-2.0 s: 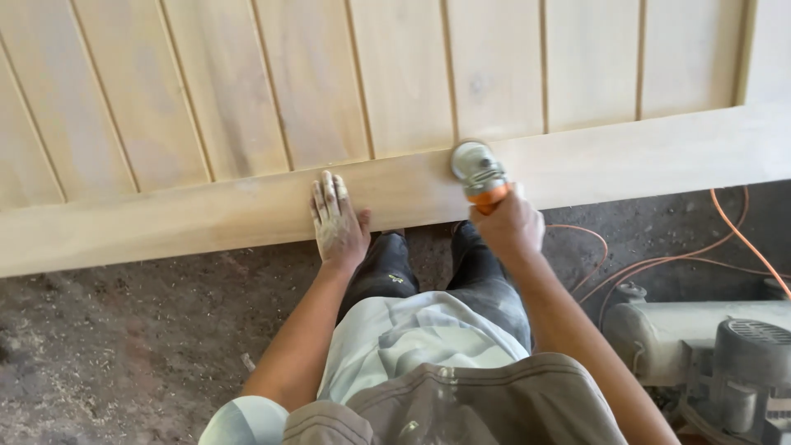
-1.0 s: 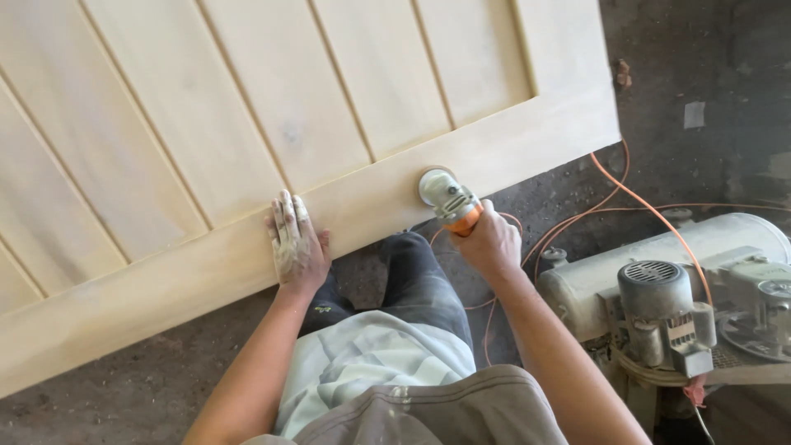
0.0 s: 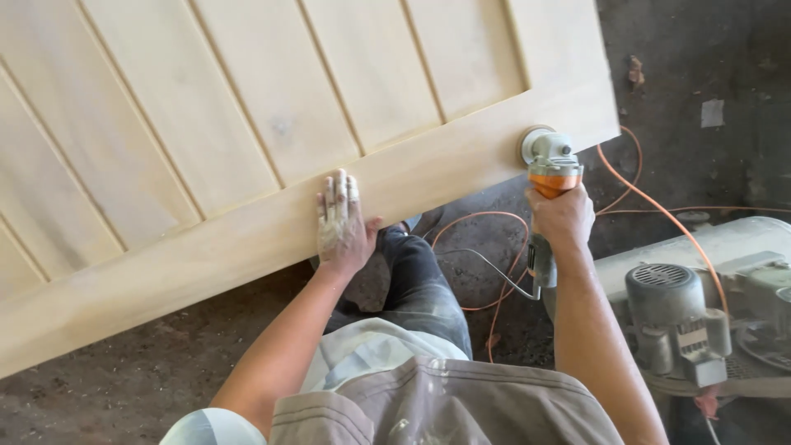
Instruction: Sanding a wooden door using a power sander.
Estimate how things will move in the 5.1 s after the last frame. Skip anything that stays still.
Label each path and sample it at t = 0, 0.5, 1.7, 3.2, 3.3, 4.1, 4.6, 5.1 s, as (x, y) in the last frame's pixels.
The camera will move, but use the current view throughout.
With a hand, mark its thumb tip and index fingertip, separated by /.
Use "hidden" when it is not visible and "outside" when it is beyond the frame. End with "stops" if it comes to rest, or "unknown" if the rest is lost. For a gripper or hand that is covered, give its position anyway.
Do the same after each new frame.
orange and grey power sander: (555, 180) (339, 254) (530, 201) (413, 192) (359, 209) (28, 332) (97, 306) (164, 292)
left hand: (382, 215)/(347, 177) (211, 275)/(165, 259) (399, 208)/(355, 169) (250, 259)/(205, 223) (201, 283)/(156, 246) outside (8, 342)/outside (84, 317)/(35, 288)
right hand: (529, 194)/(560, 193) (331, 274)/(359, 256) (513, 214)/(544, 207) (393, 210)/(428, 202) (334, 233)/(371, 225) (36, 350)/(55, 328) (101, 332)/(119, 307) (160, 313)/(183, 293)

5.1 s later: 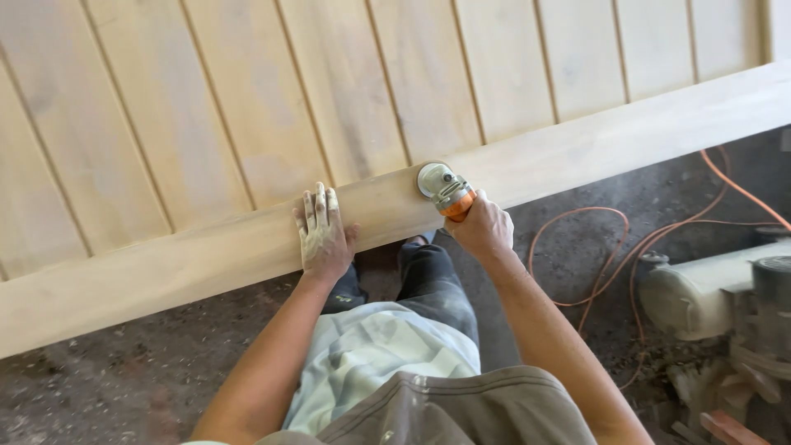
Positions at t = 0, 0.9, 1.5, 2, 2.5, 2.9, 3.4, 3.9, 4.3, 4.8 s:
orange and grey power sander: (456, 201) (568, 182) (340, 248) (391, 248) (483, 216) (587, 190) (522, 205) (326, 246) (332, 282) (395, 270)
left hand: (357, 225)/(327, 190) (334, 238)/(294, 203) (235, 264)/(204, 241) (284, 256)/(260, 229) (370, 227)/(332, 191) (395, 214)/(360, 180) (316, 243)/(275, 215) (232, 272)/(191, 257) (240, 267)/(200, 249) (304, 250)/(269, 222)
right hand: (451, 220)/(472, 205) (546, 196)/(571, 197) (335, 267)/(359, 248) (382, 269)/(405, 250) (470, 231)/(496, 216) (565, 202)/(590, 195) (500, 218)/(528, 213) (323, 267)/(347, 248) (331, 306)/(348, 281) (383, 288)/(409, 272)

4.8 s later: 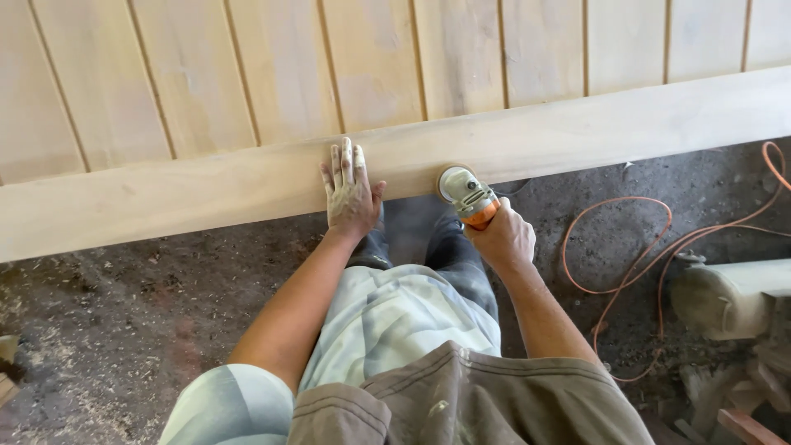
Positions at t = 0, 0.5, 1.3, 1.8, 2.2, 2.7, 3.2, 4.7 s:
orange and grey power sander: (478, 210) (583, 193) (681, 160) (461, 184) (415, 206) (540, 190) (691, 162) (84, 211)
left hand: (383, 181)/(353, 146) (444, 176)/(398, 129) (448, 173)/(406, 130) (342, 193)/(304, 165) (321, 201)/(287, 175) (434, 175)/(395, 135) (503, 169)/(486, 119) (28, 239)/outside
right hand: (463, 226)/(492, 214) (568, 207)/(597, 199) (652, 171)/(675, 176) (453, 200)/(483, 183) (417, 226)/(435, 204) (528, 205)/(555, 193) (663, 171)/(691, 178) (87, 231)/(111, 213)

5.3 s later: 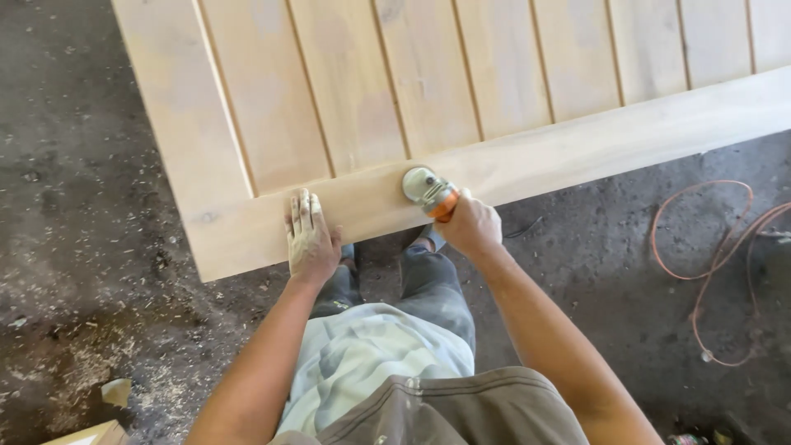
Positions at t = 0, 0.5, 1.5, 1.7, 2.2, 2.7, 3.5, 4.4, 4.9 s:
orange and grey power sander: (441, 203) (595, 162) (349, 211) (323, 248) (412, 253) (519, 223) (664, 176) (341, 252) (506, 222)
left hand: (339, 228)/(310, 195) (393, 212)/(363, 174) (269, 250)/(232, 225) (241, 259)/(208, 240) (320, 234)/(291, 201) (393, 220)/(358, 184) (400, 210)/(360, 176) (257, 250)/(231, 224) (363, 223)/(332, 191)
right hand: (440, 221)/(460, 205) (579, 177)/(600, 180) (347, 229)/(372, 213) (329, 264)/(346, 246) (409, 273)/(429, 254) (508, 238)/(533, 230) (638, 188)/(668, 191) (343, 266)/(364, 246) (496, 237)/(520, 230)

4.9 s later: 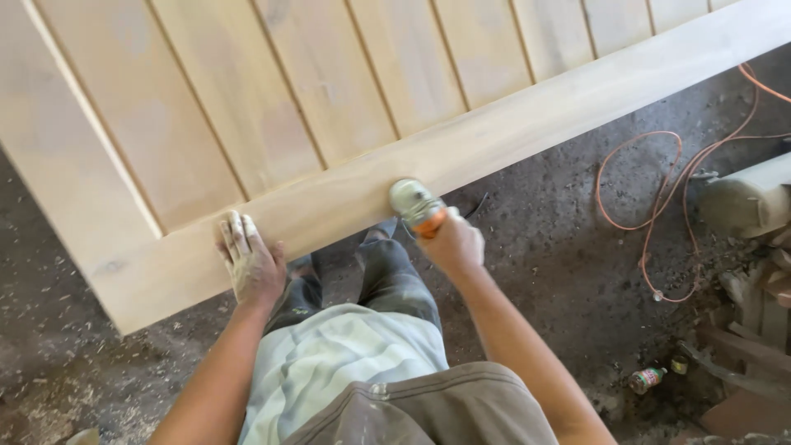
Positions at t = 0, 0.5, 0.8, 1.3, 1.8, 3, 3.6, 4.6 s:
orange and grey power sander: (428, 219) (592, 117) (539, 132) (264, 244) (165, 336) (213, 318) (180, 296) (337, 239)
left hand: (282, 243)/(240, 217) (378, 209)/(358, 171) (326, 225)/(296, 188) (127, 300)/(85, 265) (11, 369)/outside (113, 337)/(79, 301) (79, 353)/(43, 314) (111, 295)/(86, 251)
right hand: (420, 235)/(442, 224) (569, 126)/(595, 131) (519, 148)/(548, 146) (246, 263)/(281, 247) (152, 354)/(181, 332) (207, 337)/(229, 318) (172, 315)/(202, 298) (314, 256)/(350, 252)

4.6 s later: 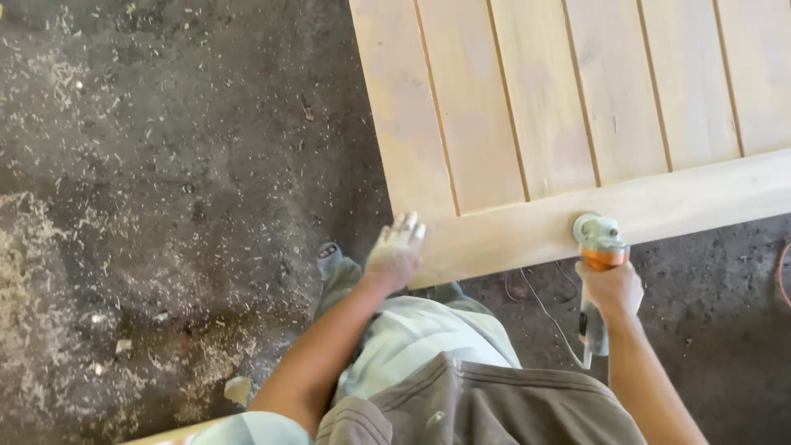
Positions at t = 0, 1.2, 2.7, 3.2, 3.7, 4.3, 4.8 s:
orange and grey power sander: (603, 256) hidden outside outside outside outside outside
left hand: (421, 258)/(417, 220) (141, 46)/(138, 47) outside outside outside outside outside

